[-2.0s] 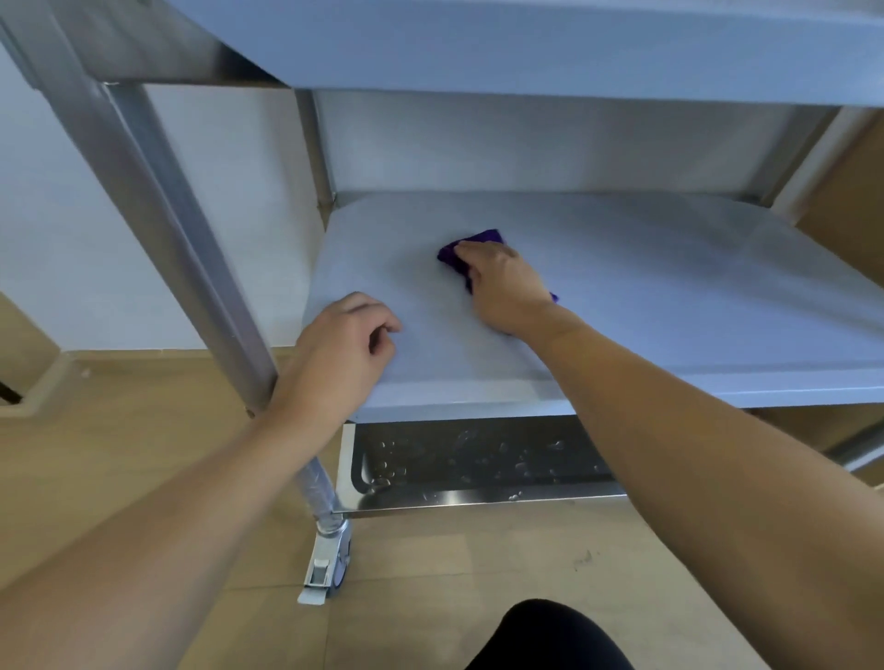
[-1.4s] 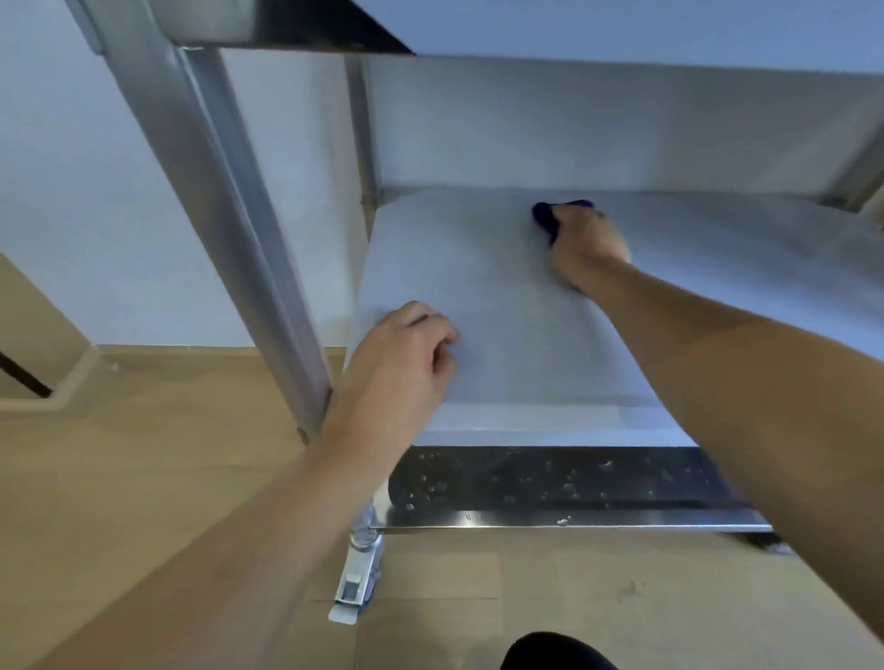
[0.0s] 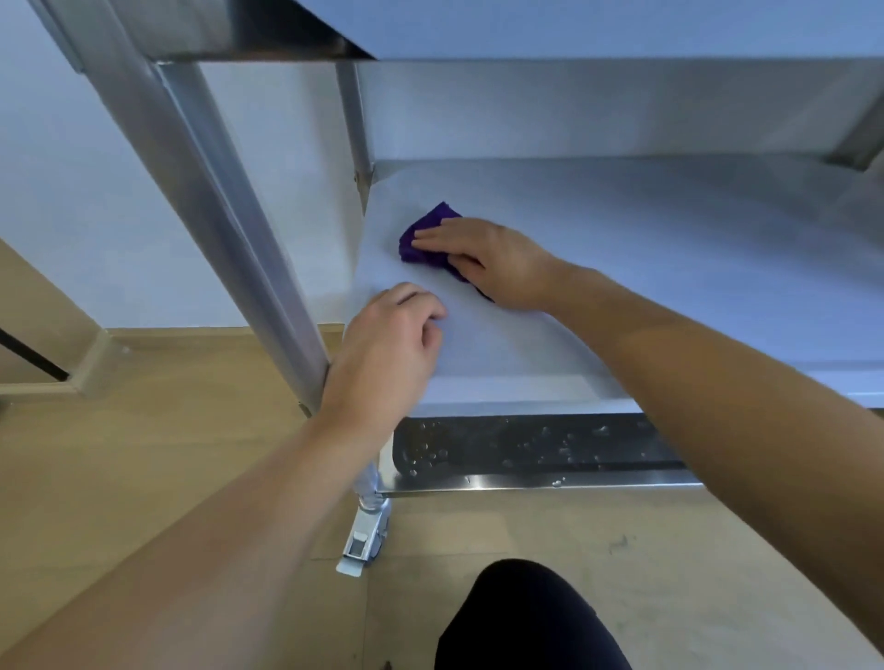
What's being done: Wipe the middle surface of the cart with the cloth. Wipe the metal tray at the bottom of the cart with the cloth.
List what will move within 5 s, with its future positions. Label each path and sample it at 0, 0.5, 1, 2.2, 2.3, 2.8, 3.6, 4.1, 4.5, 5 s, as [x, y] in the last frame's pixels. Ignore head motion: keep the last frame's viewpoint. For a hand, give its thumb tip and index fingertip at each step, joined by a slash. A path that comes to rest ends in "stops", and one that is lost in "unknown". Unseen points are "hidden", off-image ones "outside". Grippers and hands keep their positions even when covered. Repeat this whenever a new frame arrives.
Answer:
purple cloth: [431, 236] [502, 278] [493, 283] [408, 452] [406, 449] [414, 426] [460, 421] [544, 423] [580, 421] [507, 407]
left hand: [421, 316]/[439, 313] [418, 317]/[434, 315] [420, 319]/[430, 326] [390, 526]/[397, 493] [394, 525]/[397, 497] [395, 517]/[399, 499] [450, 488]/[447, 486] [490, 488]/[484, 487] [476, 491]/[482, 484] [449, 498]/[461, 481]
right hand: [458, 257]/[424, 239] [511, 304]/[487, 275] [498, 302]/[496, 273] [418, 459]/[415, 438] [418, 464]/[411, 444] [425, 446]/[415, 423] [480, 446]/[469, 421] [563, 446]/[554, 421] [592, 436]/[590, 412] [530, 428]/[517, 406]

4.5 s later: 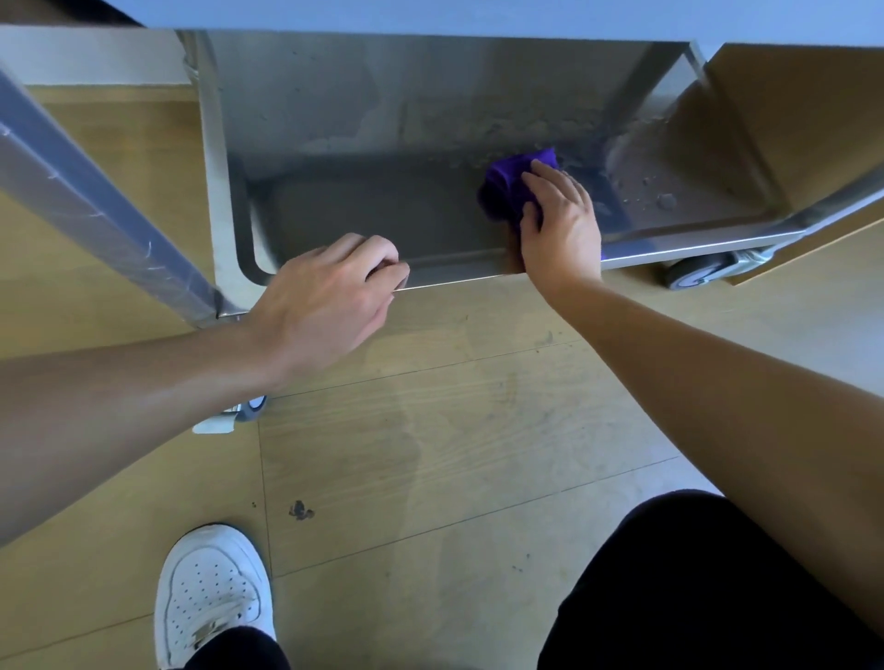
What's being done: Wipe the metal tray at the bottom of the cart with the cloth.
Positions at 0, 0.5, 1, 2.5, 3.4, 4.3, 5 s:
purple cloth: [519, 182] [418, 170] [329, 187] [238, 126] [422, 112] [485, 127] [402, 135]
left hand: [383, 281]/[391, 276] [343, 295]/[360, 274] [259, 300]/[296, 287] [260, 266]/[261, 250] [343, 250]/[333, 232] [390, 246]/[389, 252] [273, 234]/[279, 239]
right hand: [535, 200]/[532, 170] [453, 196]/[432, 170] [374, 207]/[347, 184] [289, 136]/[255, 112] [438, 147]/[419, 113] [501, 159]/[487, 127] [426, 169]/[404, 136]

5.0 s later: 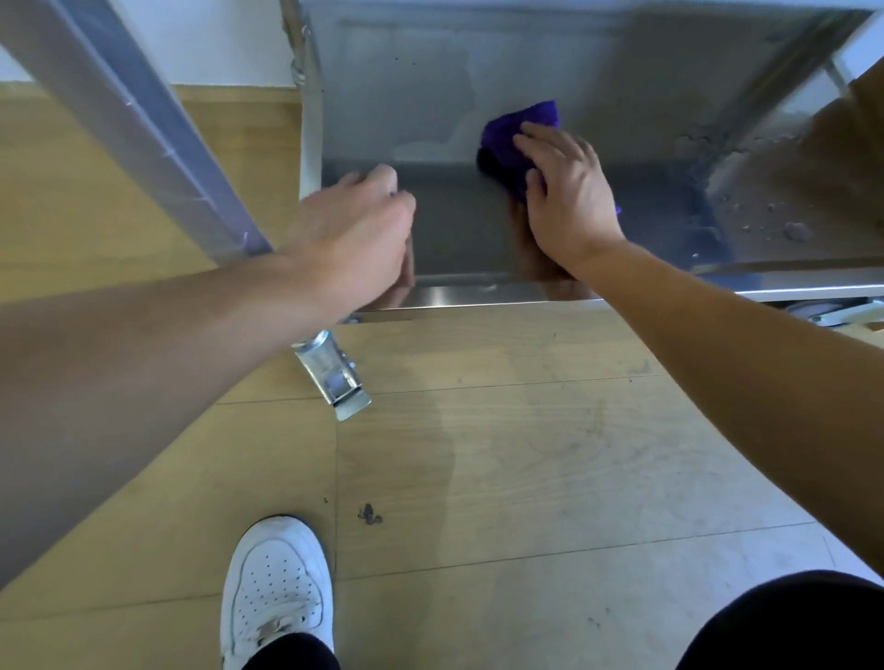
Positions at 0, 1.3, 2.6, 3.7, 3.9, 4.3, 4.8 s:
purple cloth: [521, 139] [395, 206] [765, 181] [688, 149] [852, 173] [756, 139] [820, 165]
left hand: [385, 231]/[389, 236] [424, 334]/[441, 301] [638, 236]/[625, 232] [638, 243]/[641, 231] [637, 241]/[636, 237] [641, 243]/[641, 238] [647, 246]/[644, 247]
right hand: [542, 175]/[521, 141] [448, 229]/[403, 214] [772, 223]/[759, 187] [702, 195]/[683, 159] [845, 200]/[841, 170] [750, 182]/[745, 144] [824, 197]/[822, 161]

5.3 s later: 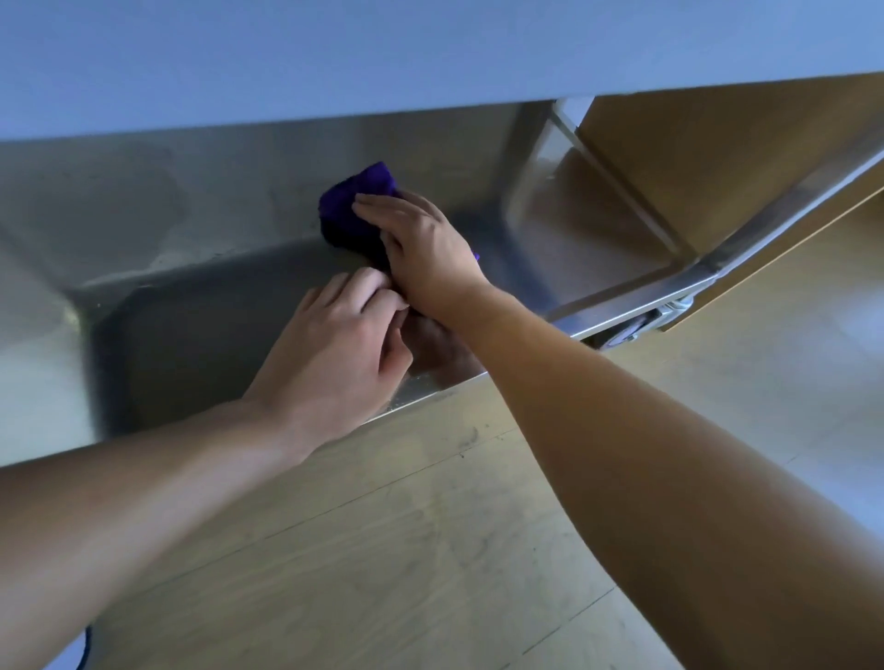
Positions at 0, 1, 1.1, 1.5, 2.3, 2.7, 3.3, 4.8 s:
purple cloth: [358, 202] [439, 155] [412, 173] [598, 191] [448, 182] [504, 204] [284, 192] [149, 237]
left hand: [394, 332]/[400, 321] [398, 332]/[403, 325] [400, 333]/[403, 323] [403, 331]/[407, 319] [404, 331]/[408, 329] [380, 338]/[385, 340] [238, 375]/[260, 362] [136, 469]/[176, 432]
right hand: [391, 233]/[358, 209] [444, 183]/[433, 151] [429, 207]/[407, 174] [600, 209]/[598, 181] [462, 215]/[450, 175] [513, 230]/[504, 194] [294, 238]/[279, 201] [182, 285]/[156, 243]

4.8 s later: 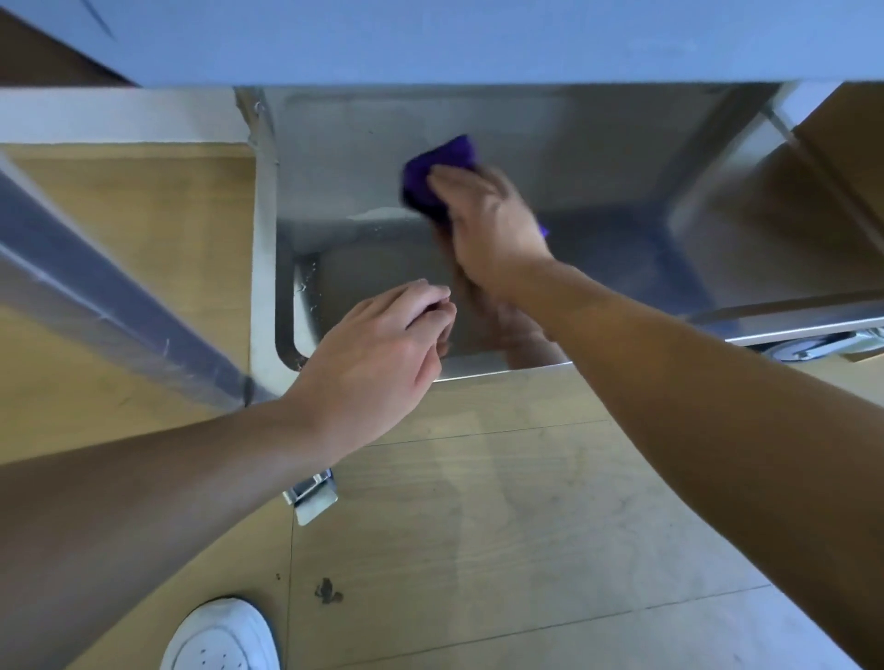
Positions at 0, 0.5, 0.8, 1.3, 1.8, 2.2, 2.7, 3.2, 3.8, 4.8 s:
purple cloth: [439, 174] [527, 169] [373, 218] [417, 189] [307, 257] [362, 261] [561, 204] [792, 218] [732, 170] [673, 146]
left hand: [422, 338]/[440, 323] [427, 334]/[444, 323] [423, 337]/[437, 322] [397, 365]/[419, 336] [363, 407]/[396, 362] [335, 355]/[347, 318] [484, 327]/[483, 307] [596, 280]/[601, 266] [605, 286]/[613, 267] [601, 284]/[612, 271]
right hand: [456, 214]/[436, 180] [538, 208]/[527, 169] [422, 240]/[376, 225] [456, 216]/[421, 194] [356, 276]/[322, 264] [411, 284]/[368, 273] [596, 236]/[566, 215] [810, 247]/[798, 216] [753, 158]/[761, 134] [667, 175]/[665, 142]

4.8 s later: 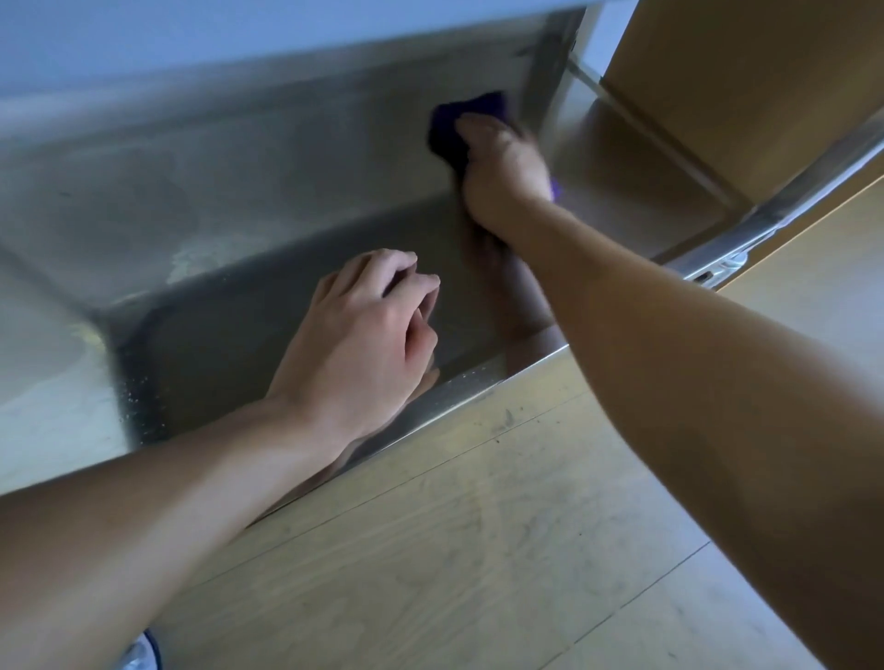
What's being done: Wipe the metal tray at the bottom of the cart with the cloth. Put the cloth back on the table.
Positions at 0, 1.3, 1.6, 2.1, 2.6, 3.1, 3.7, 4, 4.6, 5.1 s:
purple cloth: [467, 124] [323, 154] [276, 162] [238, 294] [262, 310] [269, 371] hidden hidden hidden hidden
left hand: [407, 314]/[424, 290] [403, 313]/[410, 318] [293, 339]/[314, 348] [147, 311]/[166, 309] [229, 327]/[220, 303] [187, 429]/[166, 437] unknown
right hand: [469, 158]/[460, 121] [350, 188]/[322, 158] [308, 197]/[271, 169] [309, 316]/[248, 301] [261, 353]/[295, 270] [302, 413]/[339, 325] unknown

